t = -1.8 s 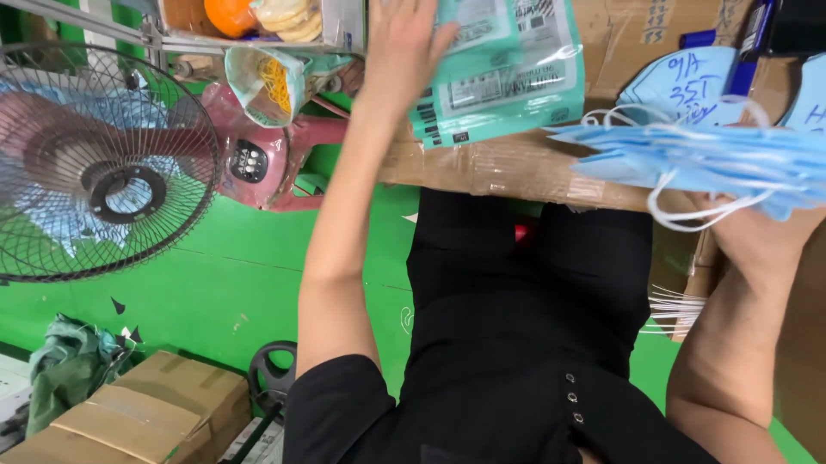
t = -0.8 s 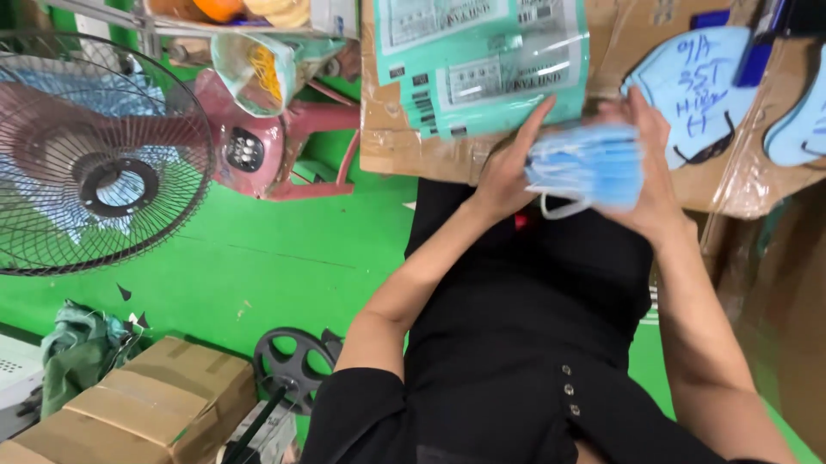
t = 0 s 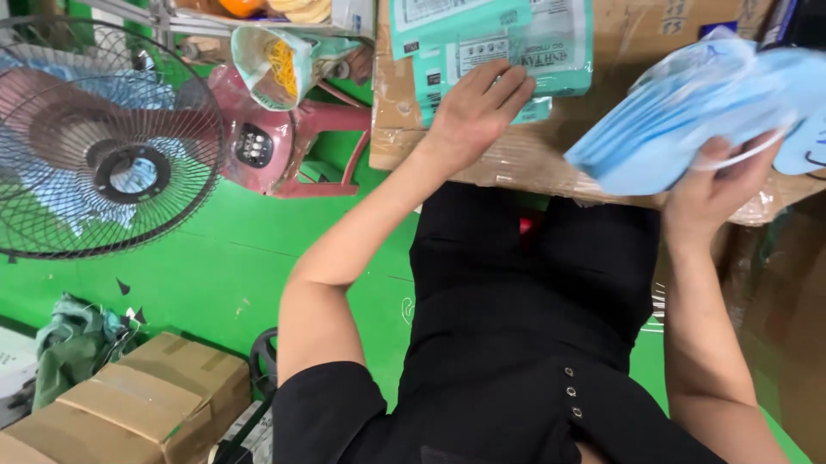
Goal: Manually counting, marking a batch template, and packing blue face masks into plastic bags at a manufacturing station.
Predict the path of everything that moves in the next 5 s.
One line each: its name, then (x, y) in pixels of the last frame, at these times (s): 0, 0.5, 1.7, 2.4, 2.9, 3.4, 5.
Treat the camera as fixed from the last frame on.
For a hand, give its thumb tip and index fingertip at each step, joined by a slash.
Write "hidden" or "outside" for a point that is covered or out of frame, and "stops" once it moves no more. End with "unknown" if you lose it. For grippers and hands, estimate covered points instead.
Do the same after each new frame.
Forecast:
stack of blue face masks: (684, 122) (598, 112) (669, 83) (652, 88) (644, 139) (687, 181) hidden
green plastic mask bag: (510, 58) (501, 51) (618, 39) (670, 75) (687, 131) (708, 159) hidden
left hand: (507, 108)/(527, 78) (507, 112)/(522, 89) (603, 105)/(595, 83) (648, 145)/(666, 125) (648, 111)/(658, 87) (608, 114)/(606, 101) outside
right hand: (700, 138)/(743, 108) (637, 97)/(612, 86) (677, 101)/(707, 68) (713, 125)/(741, 99) (724, 148)/(744, 109) outside outside

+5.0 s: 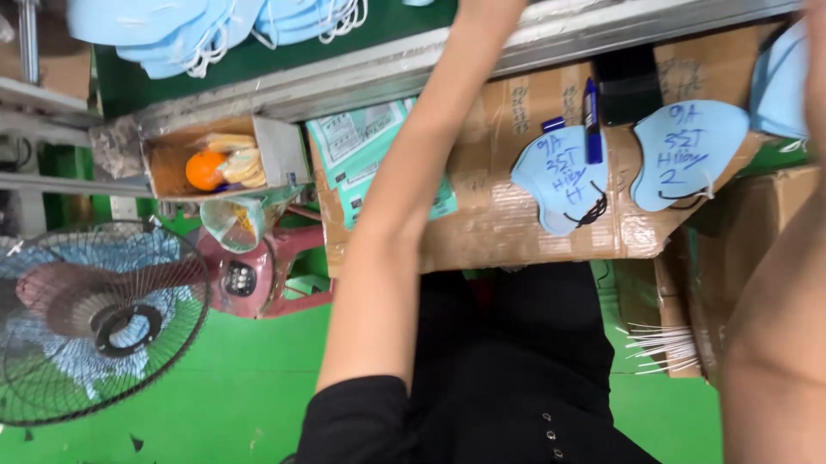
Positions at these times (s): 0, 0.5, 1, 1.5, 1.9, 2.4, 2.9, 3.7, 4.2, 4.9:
stack of blue face masks: hidden (521, 203) (509, 215) (506, 212) (507, 203) (537, 156) (413, 153) (462, 192) (481, 145) (481, 217)
green plastic mask bag: (361, 133) (361, 133) (361, 133) (361, 133) (361, 133) (376, 136) (354, 138) (427, 154) (468, 151) (492, 200)
left hand: (557, 21)/(563, 3) (513, 256)/(458, 172) (503, 241)/(476, 190) (505, 245)/(462, 177) (500, 232)/(469, 186) (394, 163)/(383, 149) (390, 156)/(382, 143) (415, 205)/(407, 192) (472, 218)/(474, 211) (421, 212)/(415, 196)
right hand: (774, 59)/(770, 66) (524, 227)/(539, 177) (501, 248)/(547, 157) (506, 247)/(548, 160) (491, 236)/(515, 169) (555, 165)/(559, 143) (429, 142)/(429, 120) (472, 178)/(488, 164) (497, 199)/(494, 195) (538, 181)/(549, 170)

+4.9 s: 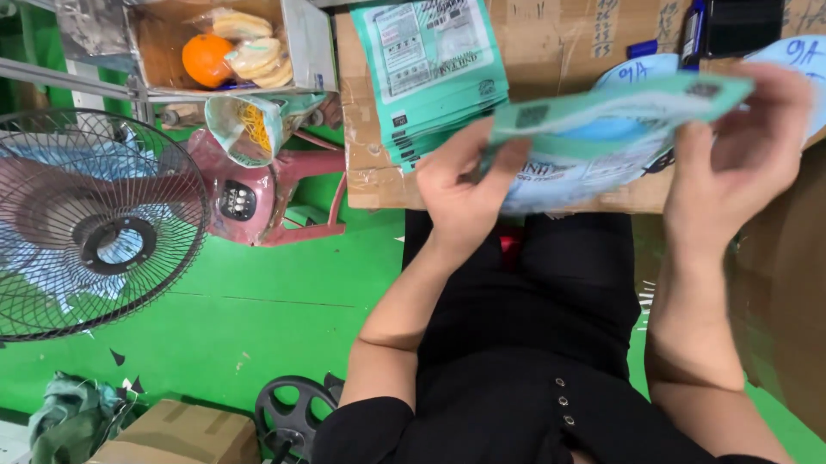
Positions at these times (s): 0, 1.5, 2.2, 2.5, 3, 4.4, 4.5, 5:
stack of blue face masks: hidden outside (573, 141) (568, 146) (563, 150) (608, 96) (596, 87) (480, 86)
green plastic mask bag: (429, 58) (429, 58) (429, 58) (429, 58) (429, 58) (429, 58) (439, 50) (411, 37)
left hand: (530, 148)/(527, 126) (735, 85)/outside (564, 174)/(532, 95) (546, 185)/(517, 111) (556, 199)/(516, 102) (474, 105)/(466, 85) (452, 86)/(450, 73) (453, 77)/(451, 53)
right hand: (663, 123)/(678, 111) outside (573, 174)/(598, 79) (562, 179)/(613, 79) (548, 193)/(611, 85) (620, 102)/(640, 60) (611, 81)/(620, 39) (498, 71)/(505, 38)

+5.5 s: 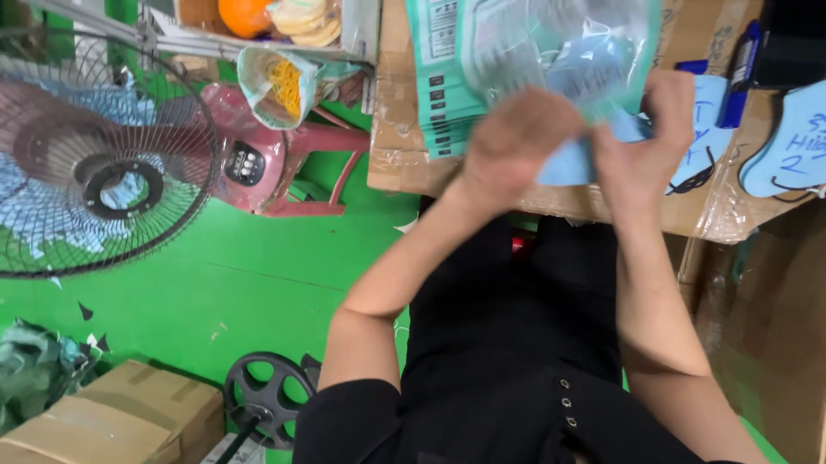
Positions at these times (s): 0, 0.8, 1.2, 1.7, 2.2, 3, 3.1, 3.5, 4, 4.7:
stack of blue face masks: (587, 103) (634, 72) (593, 134) (605, 190) (615, 195) hidden hidden hidden hidden hidden
green plastic mask bag: (555, 45) (589, 82) (572, 129) (605, 170) (615, 182) hidden hidden hidden hidden hidden
stack of blue face masks: hidden hidden hidden hidden hidden hidden hidden (808, 134) (592, 153) (592, 152)
left hand: (559, 128)/(572, 114) (603, 171)/(605, 165) (624, 155)/(630, 109) (547, 129)/(545, 123) (586, 150)/(587, 137) outside outside (675, 145)/(745, 110) (558, 164)/(549, 110) (561, 175)/(549, 117)
right hand: (598, 110)/(621, 104) (616, 135)/(608, 135) (633, 157)/(657, 148) (726, 125)/(728, 122) (676, 140)/(679, 145) outside outside (709, 161)/(818, 51) (593, 192)/(695, 86) (593, 197)/(700, 94)

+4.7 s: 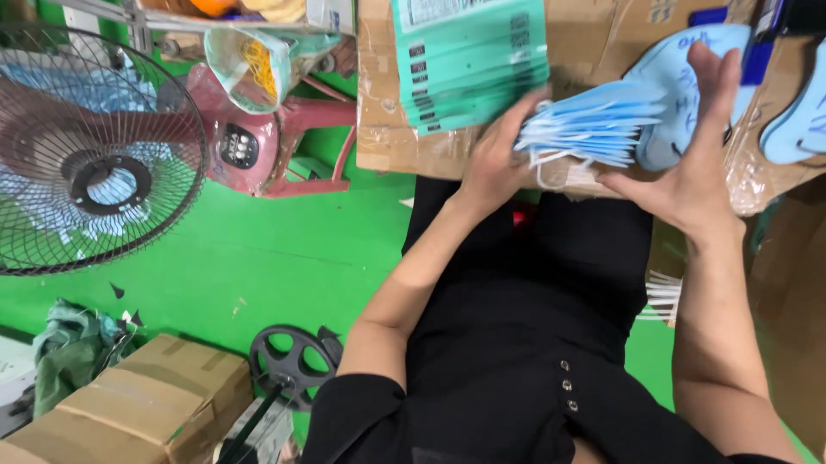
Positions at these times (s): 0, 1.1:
stack of blue face masks: (591, 126) (655, 38)
left hand: (559, 151)/(544, 88) (478, 21)/(475, 7)
right hand: (592, 176)/(713, 59) (691, 44)/(693, 19)

